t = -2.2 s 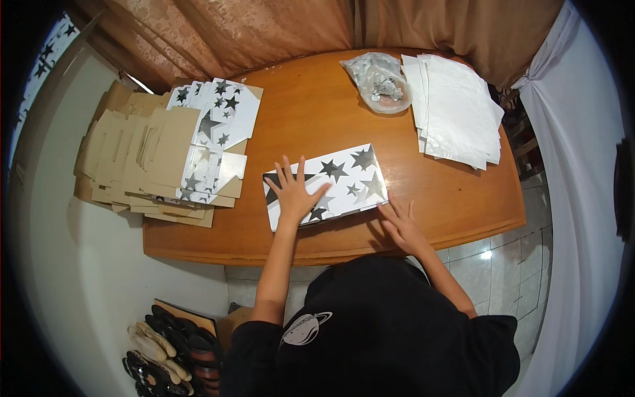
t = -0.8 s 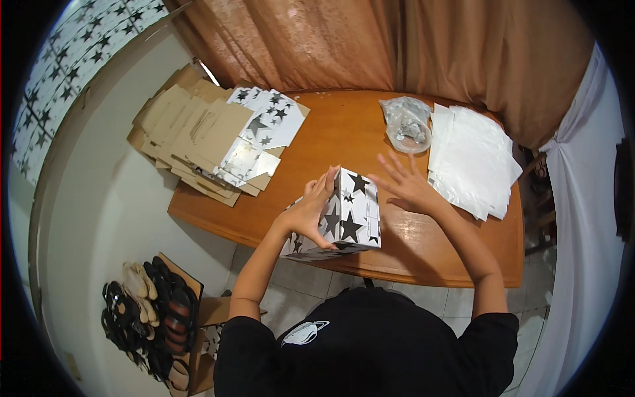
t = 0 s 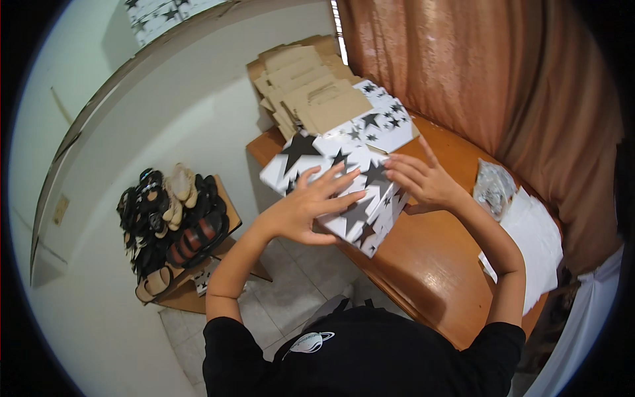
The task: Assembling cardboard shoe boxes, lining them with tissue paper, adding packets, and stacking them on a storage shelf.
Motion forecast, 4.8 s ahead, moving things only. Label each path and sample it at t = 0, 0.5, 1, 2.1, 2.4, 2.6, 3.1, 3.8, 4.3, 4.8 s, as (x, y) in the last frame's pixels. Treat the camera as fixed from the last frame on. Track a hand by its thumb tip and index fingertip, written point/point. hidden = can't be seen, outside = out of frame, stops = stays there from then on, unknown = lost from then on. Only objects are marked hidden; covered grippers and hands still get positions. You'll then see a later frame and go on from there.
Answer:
white star-patterned shoe box: (339, 189) (181, 70) (100, 64) (118, 56) (118, 56) (118, 56) (118, 56) hidden hidden hidden
star-patterned cardboard shoe box blank: (352, 114) (352, 114) (352, 114) (352, 114) (352, 114) (352, 114) (349, 125) (369, 145) (407, 208) (417, 214)
left hand: (333, 243)/(363, 194) (220, 149)/(155, 114) (108, 97)/(80, 85) (119, 68)/(112, 68) (174, 86)/(165, 72) unknown
right hand: (411, 203)/(388, 173) (258, 99)/(244, 60) (140, 65)/(111, 38) (137, 53)/(142, 44) (175, 76)/(168, 62) (235, 103)/(232, 85) (338, 163)/(351, 153) (380, 193)/(381, 174) (441, 255)/(431, 239) (412, 239)/(435, 220)

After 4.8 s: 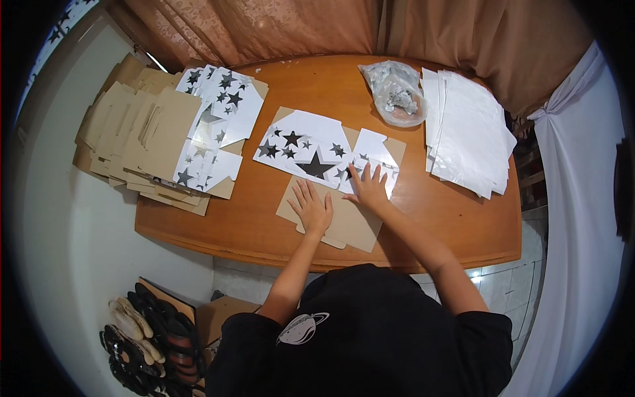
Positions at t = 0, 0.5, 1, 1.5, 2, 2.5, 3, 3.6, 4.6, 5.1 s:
star-patterned cardboard shoe box blank: (329, 174) (326, 172) (363, 169) (357, 172) (352, 168) (351, 168) (351, 165) (354, 168) (348, 188) (342, 186)
left hand: (328, 197)/(307, 182) (324, 194)/(295, 182) (305, 187)/(267, 185) (301, 188)/(298, 166) (290, 192)/(289, 166) (296, 191)/(285, 169) (294, 175)/(288, 165) (302, 212)/(294, 204) (307, 224)/(273, 191) (297, 226)/(259, 198)
right hand: (343, 199)/(352, 164) (352, 187)/(344, 169) (412, 183)/(421, 168) (409, 183)/(414, 165) (409, 191)/(408, 164) (401, 184)/(408, 162) (411, 168)/(412, 154) (409, 202)/(417, 188) (397, 221)/(404, 194) (389, 218)/(398, 198)

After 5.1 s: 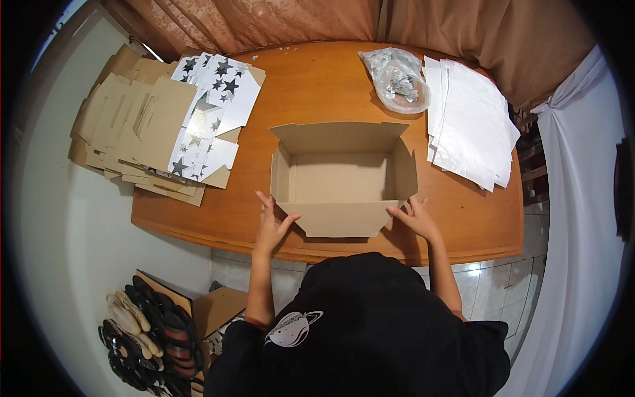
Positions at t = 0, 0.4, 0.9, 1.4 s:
star-patterned cardboard shoe box blank: (342, 177) (344, 177) (336, 178) (346, 194)
left hand: (296, 215)/(257, 187) (299, 218)/(280, 195) (302, 216)/(271, 184) (315, 234)/(281, 202)
right hand: (389, 210)/(398, 189) (390, 213)/(401, 189) (366, 156)/(384, 123) (392, 162)/(381, 155)

